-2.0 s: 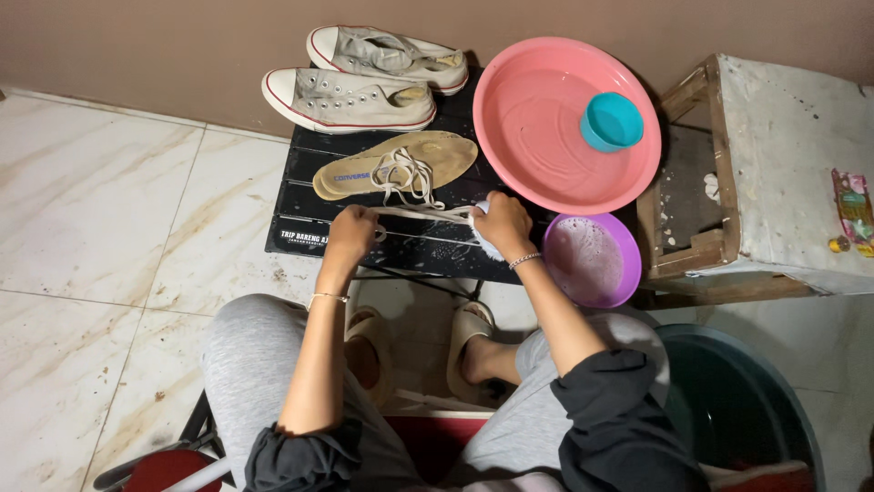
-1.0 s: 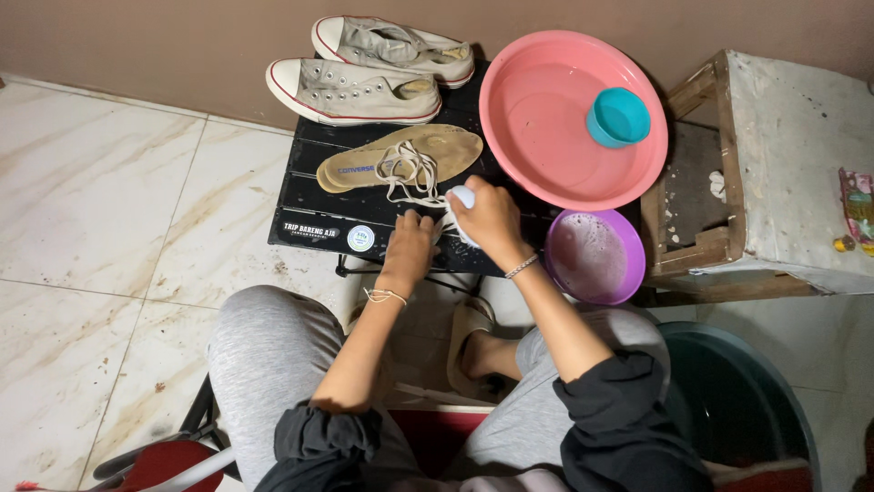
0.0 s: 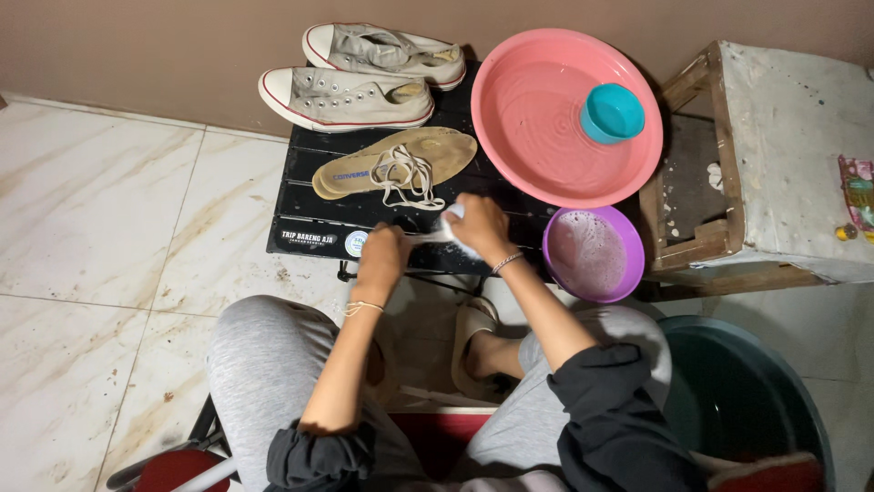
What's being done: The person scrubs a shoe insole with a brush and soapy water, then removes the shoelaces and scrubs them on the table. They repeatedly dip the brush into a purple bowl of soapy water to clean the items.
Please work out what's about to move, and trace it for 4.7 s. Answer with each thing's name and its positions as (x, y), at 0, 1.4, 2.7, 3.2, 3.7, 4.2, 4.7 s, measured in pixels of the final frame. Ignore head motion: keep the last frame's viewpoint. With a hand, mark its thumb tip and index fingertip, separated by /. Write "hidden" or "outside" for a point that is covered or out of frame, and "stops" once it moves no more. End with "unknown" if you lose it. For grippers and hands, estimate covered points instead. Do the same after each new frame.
white scrub brush: (459, 228) (479, 217) (492, 220) stops
off-white shoelace: (427, 238) (438, 216) (460, 190) (450, 147) (441, 143) stops
off-white shoelace: (404, 176) (404, 176) (407, 171) (413, 198) (412, 190) (416, 203) (428, 193)
left hand: (406, 242)/(403, 242) (420, 226)/(415, 220) (404, 212)/(406, 191) (444, 280)/(445, 273) (407, 194)/(416, 178) (371, 173)/(373, 167) (431, 225)/(412, 171)
right hand: (446, 216)/(455, 211) (471, 204)/(487, 200) (449, 175)/(459, 202) (443, 153)/(462, 129) (425, 218)/(408, 206) (442, 208)/(438, 215) (446, 179)/(444, 165)

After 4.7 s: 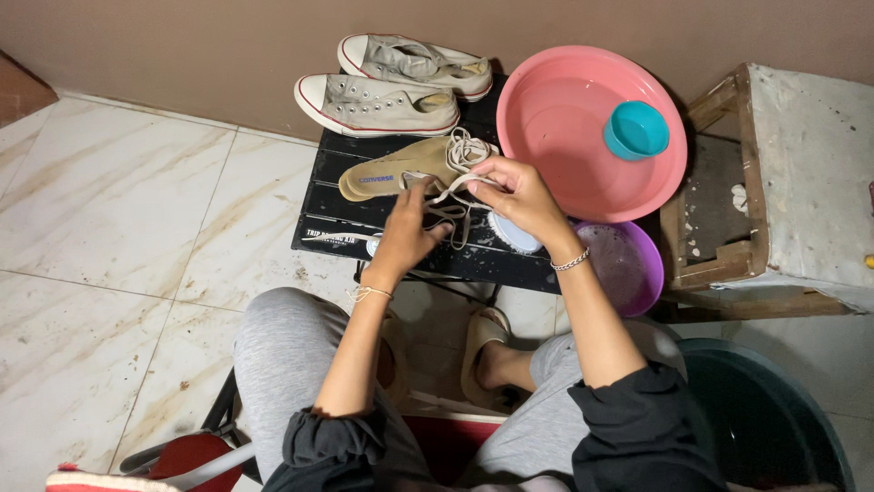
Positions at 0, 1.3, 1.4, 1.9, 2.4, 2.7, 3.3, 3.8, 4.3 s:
off-white shoelace: (449, 200) (442, 216) (444, 219) (448, 174) (469, 212) (465, 182) (499, 157) (460, 217) (475, 222)
left hand: (451, 231)/(436, 178) (436, 172)/(473, 184) (407, 167)/(448, 163) (356, 153)/(361, 144) (472, 215)/(479, 200) (420, 168)/(433, 181) (413, 208)/(417, 220) (464, 224)/(470, 221) (424, 232)/(425, 226)
right hand: (469, 187)/(468, 173) (438, 235)/(440, 225) (425, 242)/(422, 241) (527, 186)/(526, 190) (467, 211)/(468, 213) (493, 196)/(489, 203) (572, 120)/(558, 118) (464, 241)/(449, 215) (518, 212)/(518, 191)

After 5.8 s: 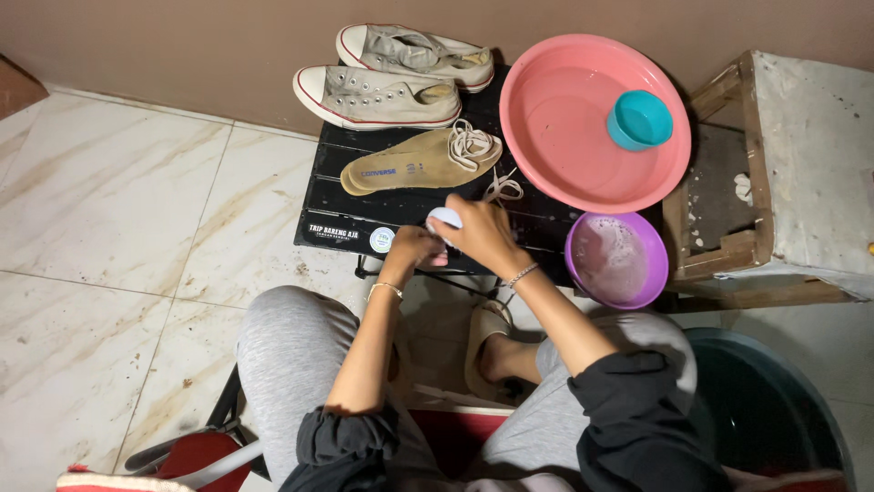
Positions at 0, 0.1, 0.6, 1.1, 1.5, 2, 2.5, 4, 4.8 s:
white scrub brush: (448, 223) (455, 224) (480, 202) (449, 239) (461, 231) (464, 221) (478, 215) (470, 225) (502, 208)
off-white shoelace: (494, 193) (495, 194) (467, 217) (497, 204) (500, 199) (499, 193) (488, 198) (493, 195) (469, 228)
left hand: (450, 249)/(447, 247) (433, 251)/(435, 251) (427, 256)/(435, 252) (430, 249)/(433, 247) (428, 246)/(434, 243) (432, 246)/(426, 235) (433, 246)/(424, 232) (427, 244)/(421, 232) (447, 265)/(442, 241)
right hand: (433, 222)/(452, 218) (443, 223)/(458, 217) (467, 201)/(483, 202) (435, 239)/(449, 235) (448, 232)/(459, 233) (452, 223)/(468, 218) (466, 214)/(477, 212) (459, 219)/(469, 217) (489, 187)/(502, 186)

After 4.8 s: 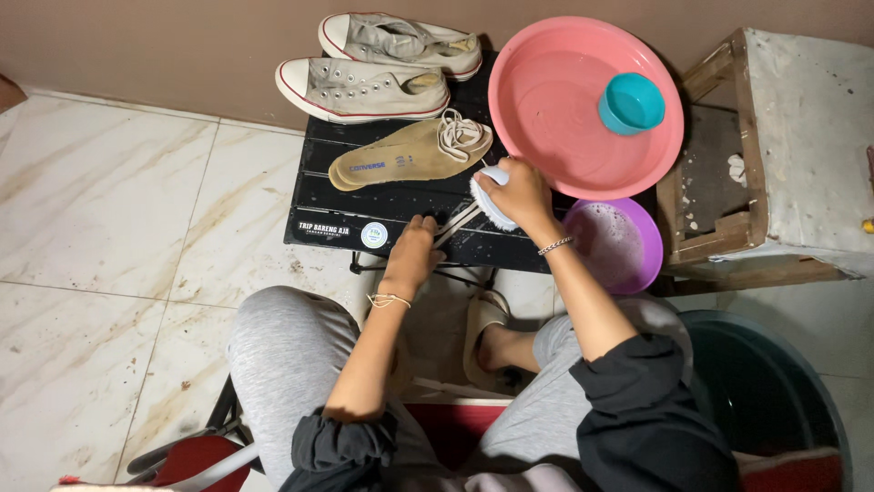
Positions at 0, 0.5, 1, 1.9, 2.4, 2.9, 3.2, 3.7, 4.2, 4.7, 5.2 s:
white scrub brush: (493, 197) (454, 224) (461, 209) (492, 197) (466, 215) (474, 205) (458, 218) (481, 196) (460, 211) (449, 235) (477, 207)
off-white shoelace: (460, 219) (495, 185) (487, 185) (460, 214) (487, 182) (460, 216) (496, 188) (458, 224) (491, 187) (499, 196) (464, 220)
left hand: (439, 257)/(433, 233) (431, 230)/(442, 239) (420, 240)/(418, 246) (406, 233)/(406, 231) (443, 234)/(435, 224) (433, 238)/(429, 237) (429, 242)/(426, 242) (427, 245)/(422, 247) (421, 243)/(421, 245) (427, 245)/(423, 248) (429, 246)/(427, 247)
right hand: (479, 177)/(492, 175) (439, 215)/(456, 214) (448, 211)/(462, 207) (480, 185)/(489, 179) (455, 210)/(464, 206) (465, 204)/(476, 200) (450, 217)/(458, 213) (473, 196)/(484, 193) (451, 216)/(462, 210) (440, 239)/(446, 232) (469, 208)/(478, 202)

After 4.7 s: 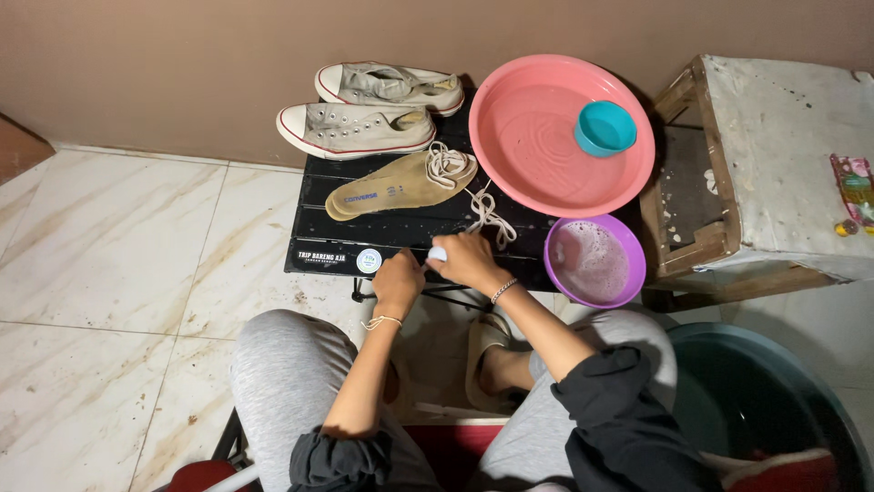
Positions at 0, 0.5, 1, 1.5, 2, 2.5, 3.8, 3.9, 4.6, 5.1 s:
white scrub brush: (440, 257) (466, 229) (581, 255) (476, 222) (445, 259) (465, 224) (476, 224) (467, 241) (474, 226) (461, 229)
off-white shoelace: (486, 219) (455, 243) (483, 222) (458, 234) (489, 217) (452, 241) (445, 242) (433, 242) (455, 239) (447, 243)
left hand: (420, 268)/(416, 271) (423, 269)/(421, 270) (433, 258)/(431, 255) (432, 257)/(444, 268) (430, 276)/(435, 285) (421, 269)/(432, 272) (398, 254)/(408, 260) (391, 230)/(400, 238) (434, 257)/(431, 258) (424, 261)/(424, 255)
right hand: (431, 260)/(437, 254) (458, 231)/(467, 225) (564, 238)/(581, 226) (468, 224)/(478, 218) (431, 250)/(436, 245) (457, 226)/(467, 218) (467, 223)/(474, 214) (452, 234)/(460, 224) (466, 226)/(474, 219) (451, 231)/(460, 224)

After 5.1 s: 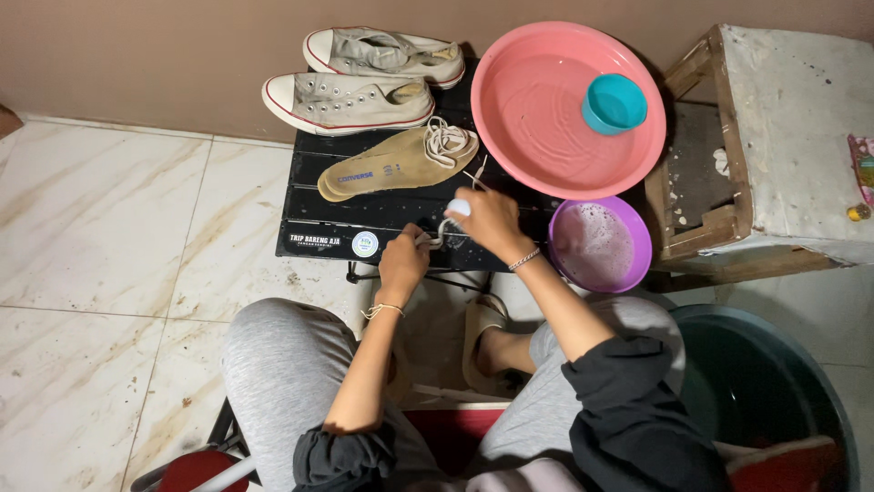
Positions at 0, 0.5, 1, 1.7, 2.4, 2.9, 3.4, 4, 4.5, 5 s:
white scrub brush: (460, 213) (454, 217) (480, 196) (465, 211) (469, 198) (455, 209) (491, 216) (578, 247) (468, 219) (472, 211)
off-white shoelace: (445, 228) (441, 235) (453, 221) (442, 229) (445, 219) (440, 232) (444, 236) (481, 212) (440, 243) (443, 240)
left hand: (421, 246)/(420, 240) (417, 254)/(425, 249) (415, 254)/(425, 246) (406, 251)/(407, 245) (413, 245)/(420, 250) (402, 237)/(411, 244) (390, 212)/(392, 218) (446, 250)/(436, 238) (421, 233)/(426, 235) (422, 244)/(420, 247)
right hand: (449, 216)/(459, 208) (445, 218)/(454, 211) (470, 198)/(478, 190) (455, 210)/(465, 204) (459, 200)/(471, 193) (445, 209)/(457, 203) (476, 210)/(485, 199) (555, 225)/(571, 218) (455, 217)/(467, 210) (465, 212)/(475, 200)

